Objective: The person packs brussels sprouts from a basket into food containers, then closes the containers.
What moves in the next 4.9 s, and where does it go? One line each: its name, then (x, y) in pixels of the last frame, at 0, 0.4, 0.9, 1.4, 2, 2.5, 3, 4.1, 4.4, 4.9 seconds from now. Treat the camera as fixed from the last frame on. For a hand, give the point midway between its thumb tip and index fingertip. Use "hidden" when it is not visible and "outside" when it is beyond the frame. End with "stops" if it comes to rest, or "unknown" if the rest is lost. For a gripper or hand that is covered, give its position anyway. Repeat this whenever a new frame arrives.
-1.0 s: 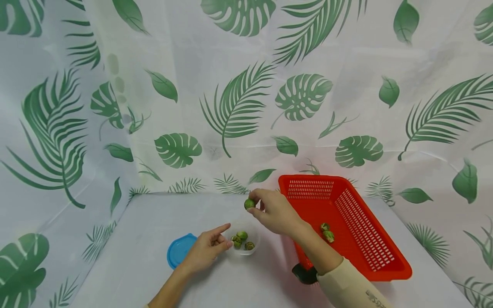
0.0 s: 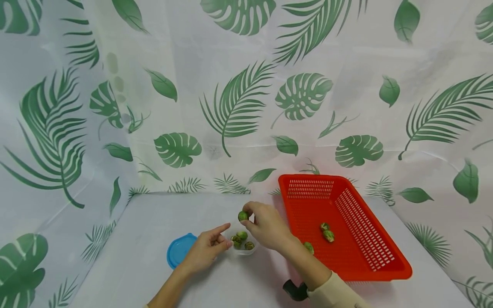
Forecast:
round green brussels sprout: (243, 216) (241, 222) (241, 226) (239, 229) (241, 233) stops
right hand: (249, 219) (248, 223) (247, 228) (246, 231) (248, 234) stops

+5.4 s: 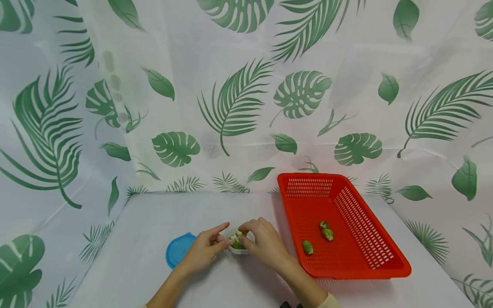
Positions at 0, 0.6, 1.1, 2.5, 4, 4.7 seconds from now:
right hand: (247, 235) (253, 224) (263, 214) (289, 197) (313, 195) (315, 199)

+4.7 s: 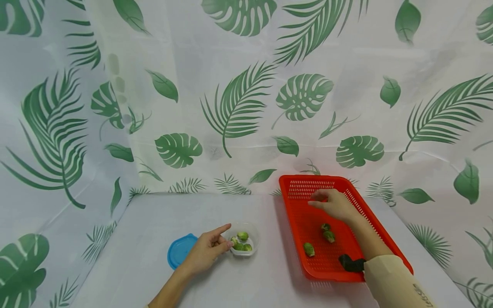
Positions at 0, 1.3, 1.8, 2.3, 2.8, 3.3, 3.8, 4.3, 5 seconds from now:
small dark-spotted brussels sprout: (326, 228) (326, 228) (326, 228) (326, 228) (326, 228) (324, 227) (324, 226) (322, 223) (320, 217)
right hand: (317, 201) (326, 212) (328, 214) (328, 217) (330, 220) (330, 224) (330, 224) (327, 222) (325, 216)

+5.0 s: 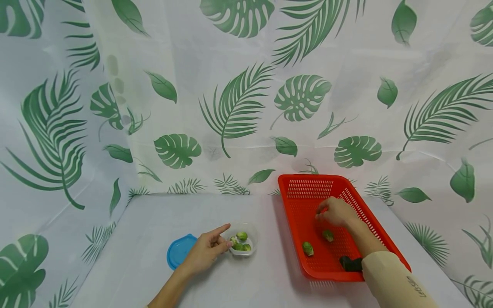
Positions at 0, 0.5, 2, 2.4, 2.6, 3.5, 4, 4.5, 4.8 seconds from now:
small dark-spotted brussels sprout: (318, 216) (317, 213) (308, 202) (303, 200) (301, 199) (287, 196) (276, 196) (266, 198) (260, 200)
right hand: (324, 216) (322, 213) (312, 201) (308, 199) (306, 197) (292, 196) (282, 197) (271, 199) (264, 200)

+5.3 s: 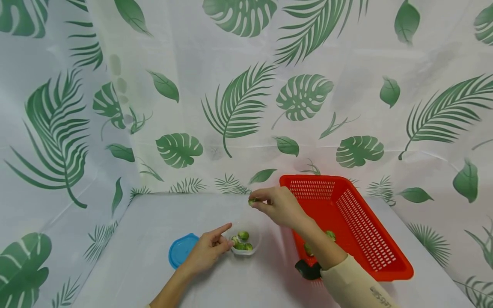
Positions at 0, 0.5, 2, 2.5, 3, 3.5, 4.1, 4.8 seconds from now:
small dark-spotted brussels sprout: (253, 203) (249, 207) (243, 223) (245, 230) (247, 233) (247, 235) (246, 236) hidden
right hand: (258, 203) (254, 208) (247, 225) (250, 230) (252, 235) (251, 237) (251, 238) (251, 232)

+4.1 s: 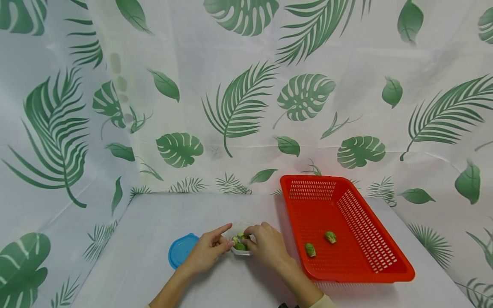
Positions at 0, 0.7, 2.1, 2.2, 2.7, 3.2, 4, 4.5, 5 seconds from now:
right hand: (252, 239) (251, 233) (264, 211) (268, 209) (285, 200) (297, 197) (316, 197) (323, 197) (326, 200)

